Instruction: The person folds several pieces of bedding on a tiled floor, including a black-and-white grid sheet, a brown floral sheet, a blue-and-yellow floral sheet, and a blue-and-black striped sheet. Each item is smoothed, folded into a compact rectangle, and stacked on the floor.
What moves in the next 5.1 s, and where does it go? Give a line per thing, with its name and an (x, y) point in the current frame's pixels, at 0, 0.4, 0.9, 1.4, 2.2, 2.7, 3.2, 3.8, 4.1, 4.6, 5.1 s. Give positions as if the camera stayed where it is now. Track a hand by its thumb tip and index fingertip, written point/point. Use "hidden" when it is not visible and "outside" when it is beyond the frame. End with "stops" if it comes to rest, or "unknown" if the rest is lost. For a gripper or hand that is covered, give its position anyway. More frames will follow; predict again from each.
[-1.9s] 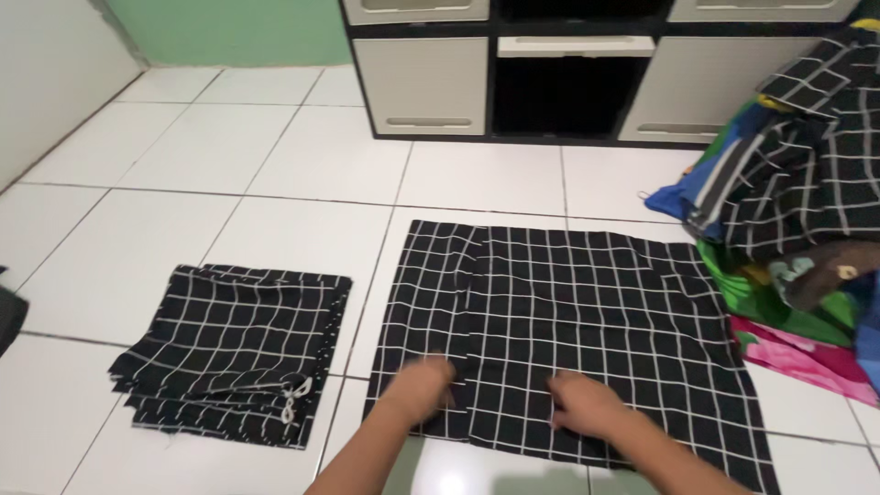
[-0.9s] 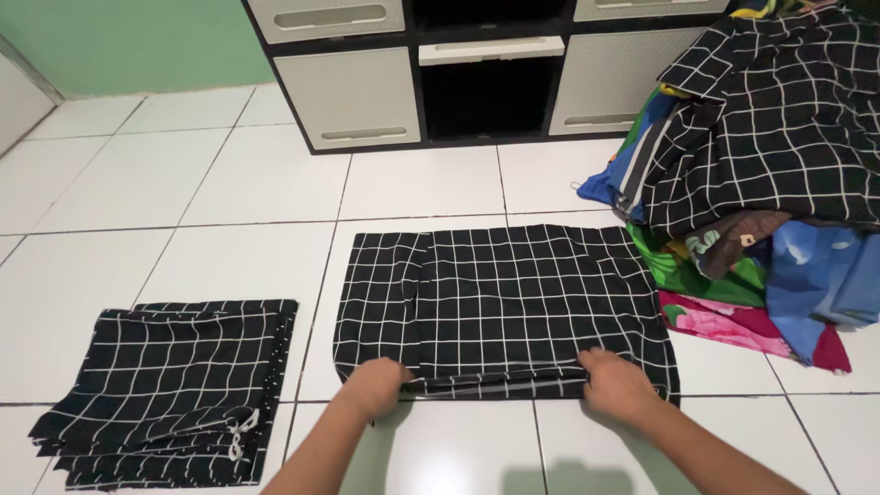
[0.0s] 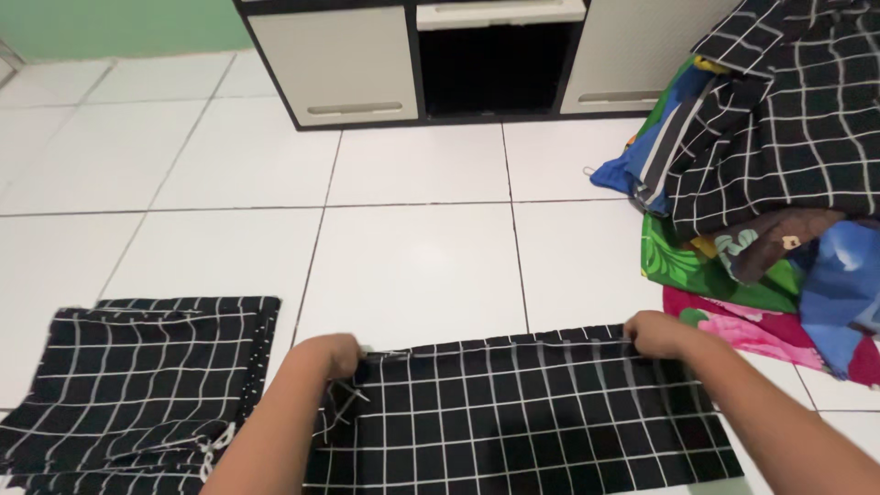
black-and-white grid pillowcase: (520, 417) (500, 420) (496, 413) (501, 381) (483, 372) (571, 385) (532, 381) (524, 382) (517, 381) (460, 377) (239, 360)
left hand: (340, 367)/(355, 370) (300, 386)/(316, 380) (425, 396)/(419, 353) (478, 368)/(470, 329) (560, 395)/(543, 359) (594, 349)/(600, 343) (474, 369)/(467, 334) (432, 360)/(421, 328) (441, 370)/(424, 358) (378, 357)/(377, 338) (122, 355)/(115, 328)
right hand: (652, 346)/(628, 335) (642, 332)/(632, 322) (538, 365)/(537, 329) (574, 364)/(576, 327) (667, 372)/(658, 375) (661, 328)/(660, 301) (512, 385)/(516, 343) (551, 359)/(573, 327) (564, 385)/(585, 347) (519, 368)/(523, 369) (305, 340)/(312, 333)

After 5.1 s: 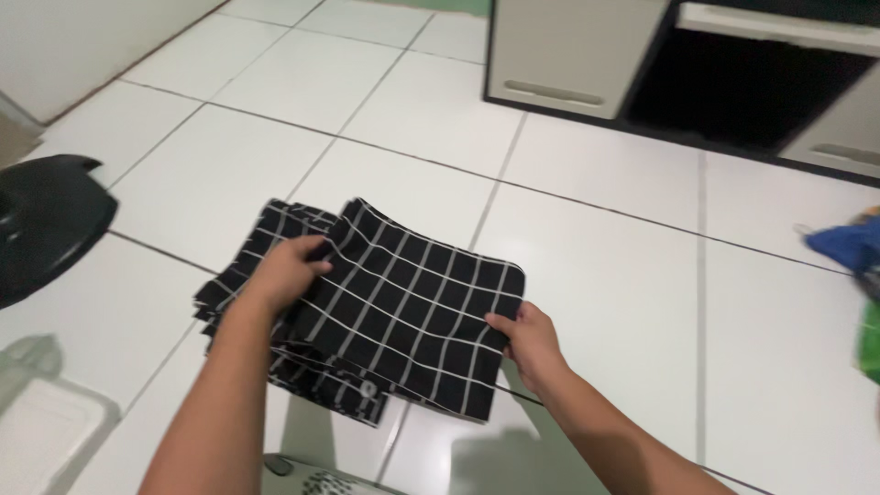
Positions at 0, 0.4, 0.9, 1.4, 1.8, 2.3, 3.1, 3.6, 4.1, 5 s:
black-and-white grid pillowcase: (410, 309) (316, 281) (301, 279) (319, 294) stops
left hand: (325, 268)/(321, 241) (232, 257)/(223, 225) (266, 260)/(241, 230) (301, 266)/(288, 233) (299, 225)/(284, 198) (314, 263)/(284, 236) (705, 349)/(659, 278) outside outside outside
right hand: (489, 316)/(492, 311) (389, 281)/(399, 281) (314, 311)/(335, 260) (301, 307)/(314, 269) (333, 275)/(349, 237) (357, 293)/(369, 254) (742, 388)/(784, 324) outside outside outside

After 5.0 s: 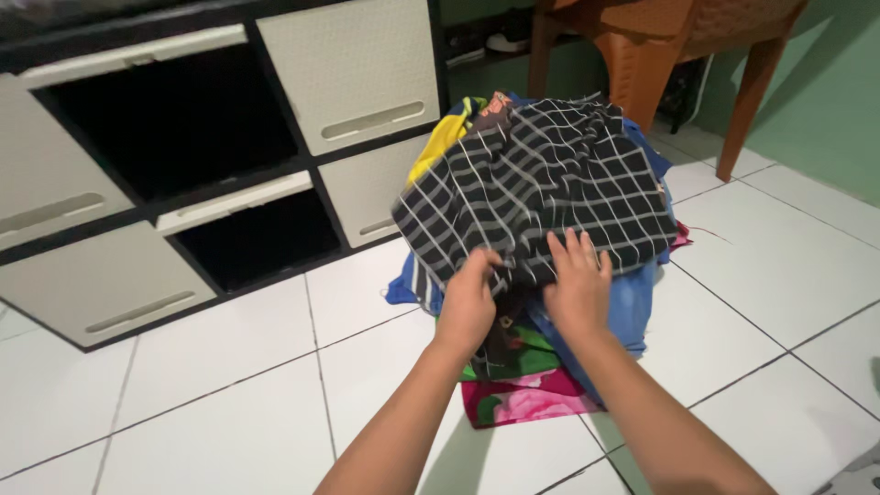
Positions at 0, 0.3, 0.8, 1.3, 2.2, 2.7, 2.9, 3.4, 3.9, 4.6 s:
black-and-white grid pillowcase: (539, 193) (523, 250) (426, 407) (355, 483) outside outside outside (358, 488) outside outside
left hand: (486, 279)/(497, 259) (414, 383)/(430, 360) outside outside outside outside/(180, 471) outside/(156, 466) outside outside outside
right hand: (555, 287)/(551, 244) (554, 340)/(537, 317) (503, 440)/(516, 423) (465, 393)/(462, 377) outside/(433, 482) (412, 425)/(414, 366) (402, 420)/(411, 367) outside outside outside

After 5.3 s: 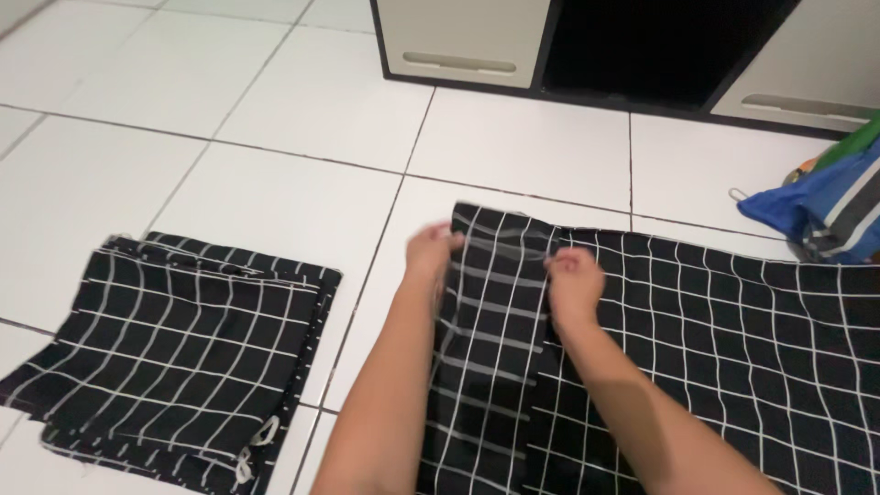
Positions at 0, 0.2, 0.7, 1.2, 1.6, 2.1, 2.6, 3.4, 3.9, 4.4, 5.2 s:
black-and-white grid pillowcase: (646, 364) (645, 354) (643, 388) (643, 406) (654, 411) outside (638, 462) (663, 456) (595, 422) outside (604, 449)
left hand: (460, 234)/(447, 221) (459, 218)/(427, 193) (524, 417)/(522, 421) outside outside/(504, 481) outside (452, 357)/(476, 348) (669, 471)/(654, 413) outside/(646, 436) outside/(806, 480) (517, 413)/(521, 374)
right hand: (543, 257)/(552, 254) (552, 245)/(560, 235) (615, 453)/(611, 437) outside outside outside (839, 445)/(816, 418) (685, 484)/(699, 435) outside outside (659, 434)/(648, 416)

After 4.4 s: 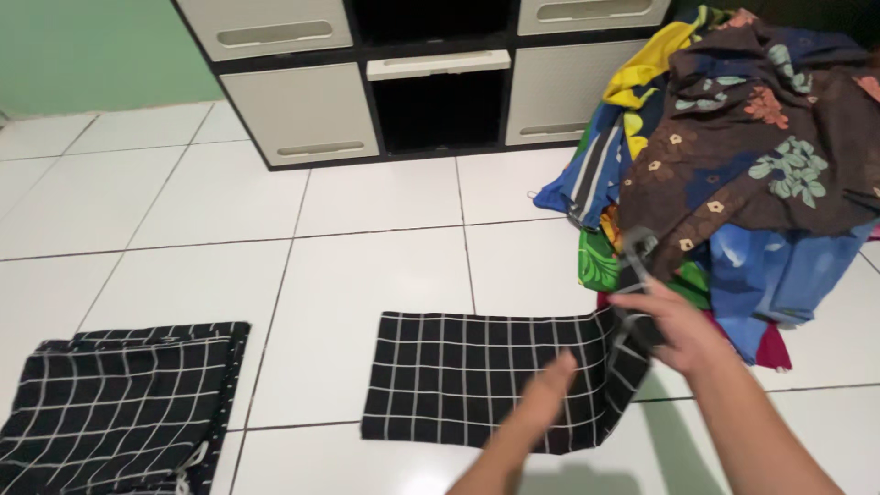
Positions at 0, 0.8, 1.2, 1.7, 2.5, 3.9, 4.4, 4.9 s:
black-and-white grid pillowcase: (502, 378) (456, 377) (459, 377) (460, 377) (131, 373) (117, 400) stops
left hand: (573, 359)/(572, 350) (382, 365)/(386, 340) (435, 376)/(435, 346) (388, 371)/(369, 364) (14, 358)/(2, 330) (73, 361)/(40, 338) (167, 395)/(126, 378) (352, 381)/(330, 329)
right hand: (623, 301)/(615, 274) (492, 356)/(488, 348) (458, 374)/(466, 341) (518, 362)/(545, 347) (197, 354)/(208, 327) (93, 422)/(134, 347) (171, 410)/(189, 357) (351, 398)/(351, 329)

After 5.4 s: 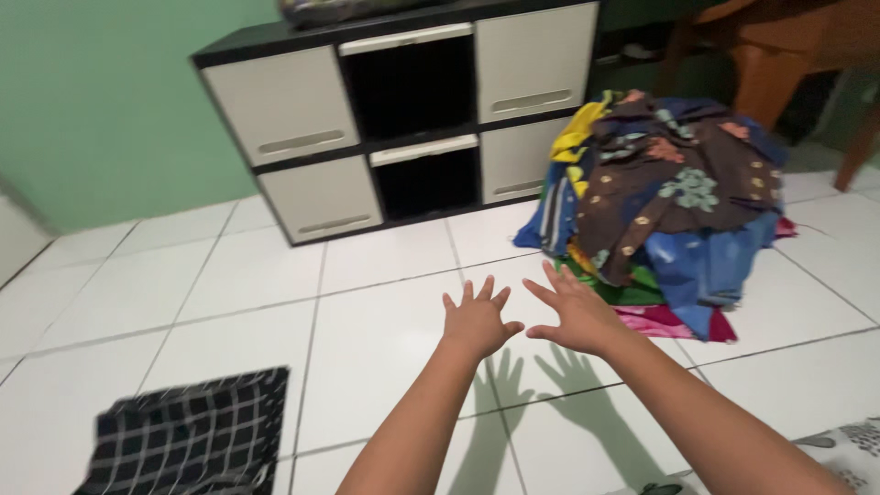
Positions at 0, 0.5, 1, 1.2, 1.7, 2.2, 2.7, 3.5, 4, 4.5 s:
brown floral sheet: (674, 179) (674, 179) (674, 179) (674, 179) (674, 179) (678, 170) (681, 155) (615, 199) (516, 242) (505, 257)
left hand: (522, 329)/(507, 288) (607, 244)/(602, 208) (671, 197)/(665, 167) (679, 206)/(675, 175) (650, 202)/(685, 185) (659, 194)/(674, 191) (710, 180)/(686, 168) (525, 224)/(524, 219) (418, 233)/(420, 218) (363, 243)/(371, 221)
right hand: (528, 338)/(522, 281) (637, 239)/(635, 198) (691, 199)/(680, 164) (701, 220)/(679, 184) (713, 217)/(705, 195) (706, 202)/(716, 193) (713, 185)/(701, 180) (598, 219)/(582, 210) (598, 199)/(588, 192) (590, 207)/(592, 200)

